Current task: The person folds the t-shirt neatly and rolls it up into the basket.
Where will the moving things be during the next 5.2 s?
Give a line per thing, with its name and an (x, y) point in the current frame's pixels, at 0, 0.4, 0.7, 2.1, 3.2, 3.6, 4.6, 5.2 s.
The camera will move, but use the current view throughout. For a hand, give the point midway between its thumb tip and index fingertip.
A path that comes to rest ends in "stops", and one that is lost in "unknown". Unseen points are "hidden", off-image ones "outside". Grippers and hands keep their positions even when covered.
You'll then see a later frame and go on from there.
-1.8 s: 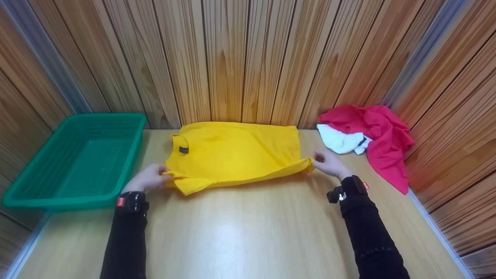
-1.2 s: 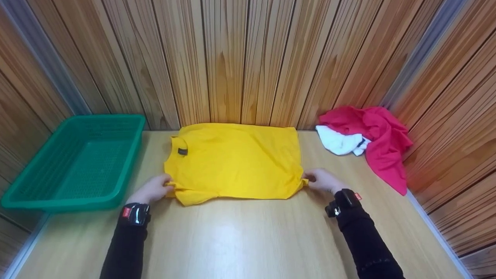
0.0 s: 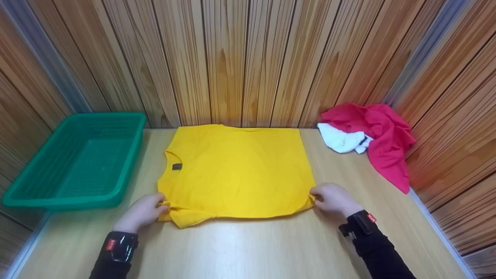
left hand: (170, 208) (170, 210) (169, 212) (167, 226) (157, 239) (161, 246) (161, 234) (162, 218)
right hand: (317, 201) (319, 204) (320, 206) (325, 214) (327, 225) (325, 227) (324, 221) (327, 216)

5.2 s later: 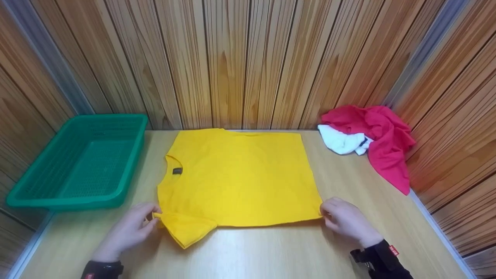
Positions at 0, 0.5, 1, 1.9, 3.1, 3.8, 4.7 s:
left hand: (164, 219) (168, 207) (164, 212) (164, 204) (158, 189) (165, 167) (172, 161)
right hand: (328, 217) (326, 211) (326, 208) (331, 204) (332, 202) (321, 184) (316, 182)

